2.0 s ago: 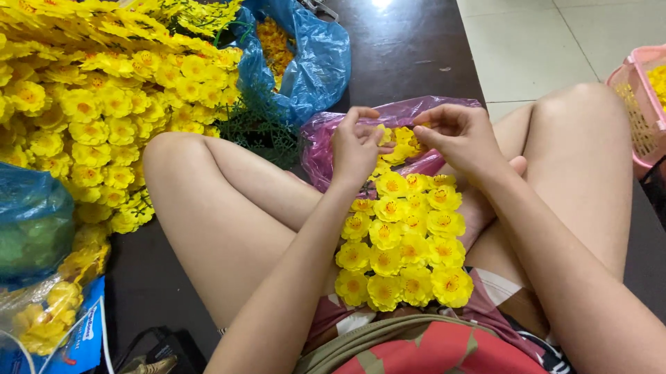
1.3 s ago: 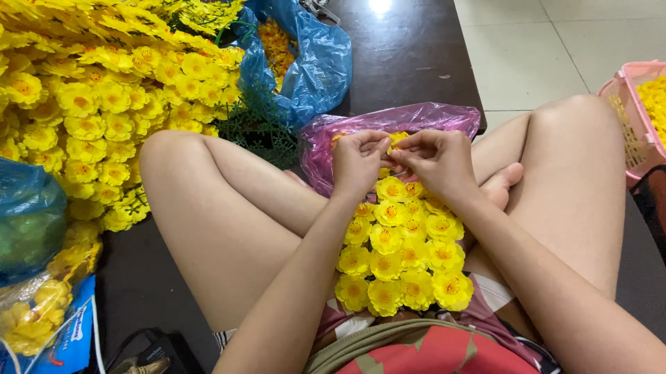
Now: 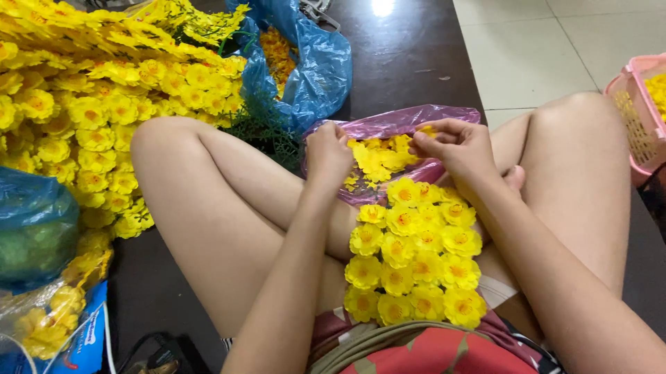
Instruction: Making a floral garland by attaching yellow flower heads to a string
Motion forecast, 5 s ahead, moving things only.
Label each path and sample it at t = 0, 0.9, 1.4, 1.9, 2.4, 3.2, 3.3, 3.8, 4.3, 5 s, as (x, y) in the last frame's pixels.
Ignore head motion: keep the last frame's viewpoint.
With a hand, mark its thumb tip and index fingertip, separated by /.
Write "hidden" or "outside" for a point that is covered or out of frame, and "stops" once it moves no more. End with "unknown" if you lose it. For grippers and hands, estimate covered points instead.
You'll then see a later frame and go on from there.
yellow artificial flower head: (427, 131) (416, 135) (419, 128) (407, 130) (415, 135) (410, 136) (409, 136) (414, 137) stops
left hand: (345, 139)/(346, 141) (387, 140)/(385, 138) (393, 146)/(388, 135) (383, 139)/(374, 133) (386, 141)/(389, 135) (395, 151)/(392, 141) (395, 154)/(394, 143) (402, 157)/(401, 148) (390, 150)/(387, 146) (391, 151)/(386, 148)
right hand: (415, 134)/(418, 125) (409, 133)/(408, 127) (398, 145)/(415, 118) (385, 159)/(403, 122) (394, 151)/(410, 130) (389, 146)/(398, 125) (389, 149)/(398, 128) (392, 155)/(402, 129) (399, 147)/(410, 122) (402, 150)/(414, 130)

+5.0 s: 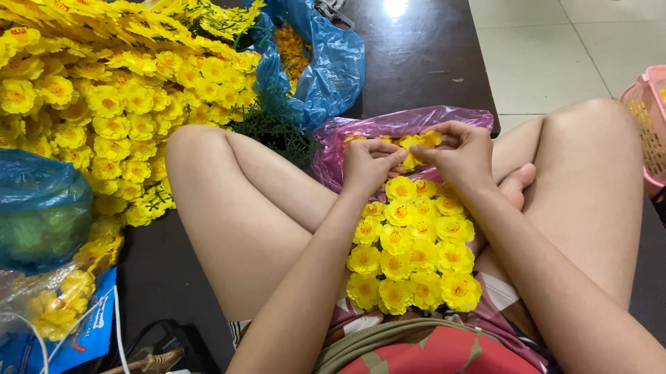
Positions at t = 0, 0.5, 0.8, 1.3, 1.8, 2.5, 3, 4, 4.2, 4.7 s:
yellow artificial flower head: (431, 138) (431, 140) (431, 141) (428, 140) (431, 139) (433, 129) (396, 142) (407, 143) (409, 142) (414, 145)
left hand: (404, 150)/(398, 147) (409, 149)/(407, 148) (411, 154)/(407, 150) (401, 144)/(403, 149) (411, 144)/(407, 146) (403, 138)/(399, 135) (396, 136)/(394, 133) (401, 139)/(400, 134) (405, 141)/(406, 134) (400, 147)/(404, 131)
right hand: (415, 149)/(427, 129) (415, 157)/(426, 134) (413, 156)/(425, 135) (408, 156)/(421, 135) (413, 151)/(424, 131) (412, 134)/(426, 117) (398, 148)/(404, 139) (402, 154)/(407, 144) (402, 153)/(409, 144) (393, 150)/(400, 123)

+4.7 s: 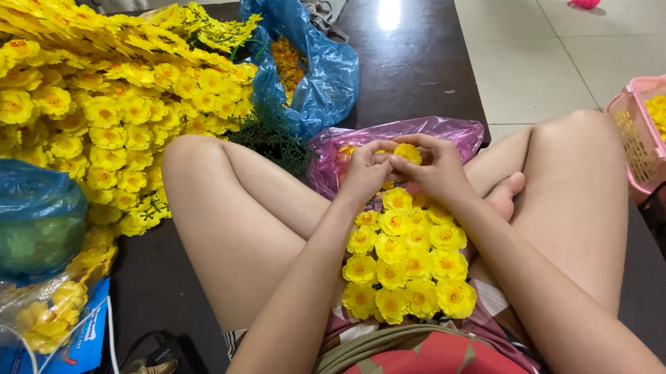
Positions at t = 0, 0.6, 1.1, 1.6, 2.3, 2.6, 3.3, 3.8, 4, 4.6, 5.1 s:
yellow artificial flower head: (407, 155) (459, 132) (449, 136) (418, 149) (424, 147) (421, 147) (417, 152) (420, 149) stops
left hand: (393, 157)/(398, 142) (360, 162)/(367, 153) (376, 177)/(373, 170) (375, 153)/(373, 152) (401, 161)/(395, 156) (394, 159)/(391, 150) (400, 166)/(402, 158) (397, 164)/(392, 144) (392, 167)/(402, 167) (406, 158)/(404, 164) (401, 159)/(402, 162)
right hand: (387, 160)/(393, 134) (457, 127)/(456, 117) (438, 131)/(444, 126) (403, 156)/(415, 136) (406, 157)/(420, 134) (400, 158)/(413, 139) (404, 162)/(412, 145) (409, 161)/(414, 147) (414, 158)/(419, 146) (407, 150)/(413, 143) (408, 150)/(414, 142)

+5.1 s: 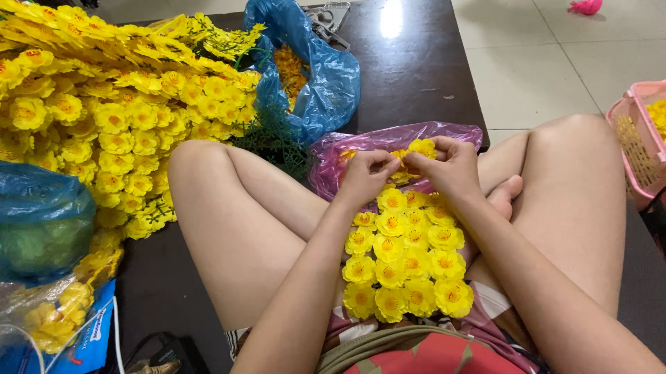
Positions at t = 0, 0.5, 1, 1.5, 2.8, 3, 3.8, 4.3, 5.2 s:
yellow artificial flower head: (421, 149) (420, 150) (424, 146) (425, 145) (420, 155) (436, 146) (418, 151) (421, 150) (417, 154)
left hand: (401, 162)/(402, 165) (397, 154)/(402, 169) (398, 153)/(401, 161) (399, 156)/(401, 158) (396, 166)/(390, 147) (384, 170)/(392, 168) (396, 158)/(394, 164) (397, 160)/(392, 158) (397, 167)/(395, 161)
right hand: (407, 154)/(413, 146) (407, 153)/(411, 144) (408, 149)/(415, 143) (409, 147)/(415, 140) (406, 165)/(413, 154) (421, 158)/(425, 150) (410, 144)/(410, 143) (414, 143)/(413, 145) (400, 161)/(408, 149)

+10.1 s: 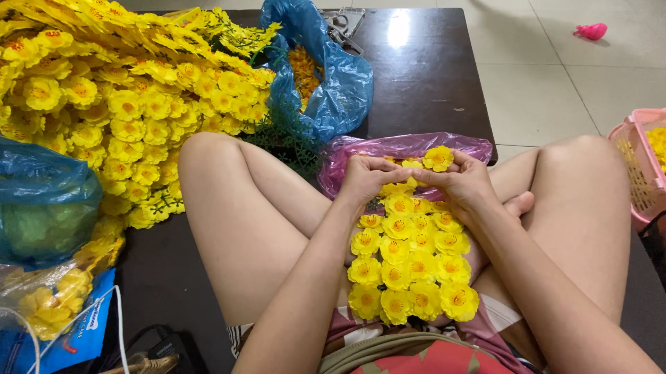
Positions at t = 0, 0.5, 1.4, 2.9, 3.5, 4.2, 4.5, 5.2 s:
yellow artificial flower head: (438, 159) (442, 157) (440, 158) (440, 157) (444, 155) (447, 155) (448, 153) (415, 161)
left hand: (412, 173)/(404, 168) (411, 174)/(397, 156) (417, 179)/(398, 153) (410, 171)/(411, 153) (416, 178)/(403, 151) (414, 176)/(399, 155) (416, 166)/(403, 159) (396, 160)/(391, 154)
right hand: (414, 175)/(429, 152) (416, 174)/(432, 150) (416, 176)/(431, 152) (416, 173)/(431, 149) (417, 171)/(432, 149) (418, 168)/(435, 145) (419, 164)/(437, 144) (412, 161)/(412, 147)

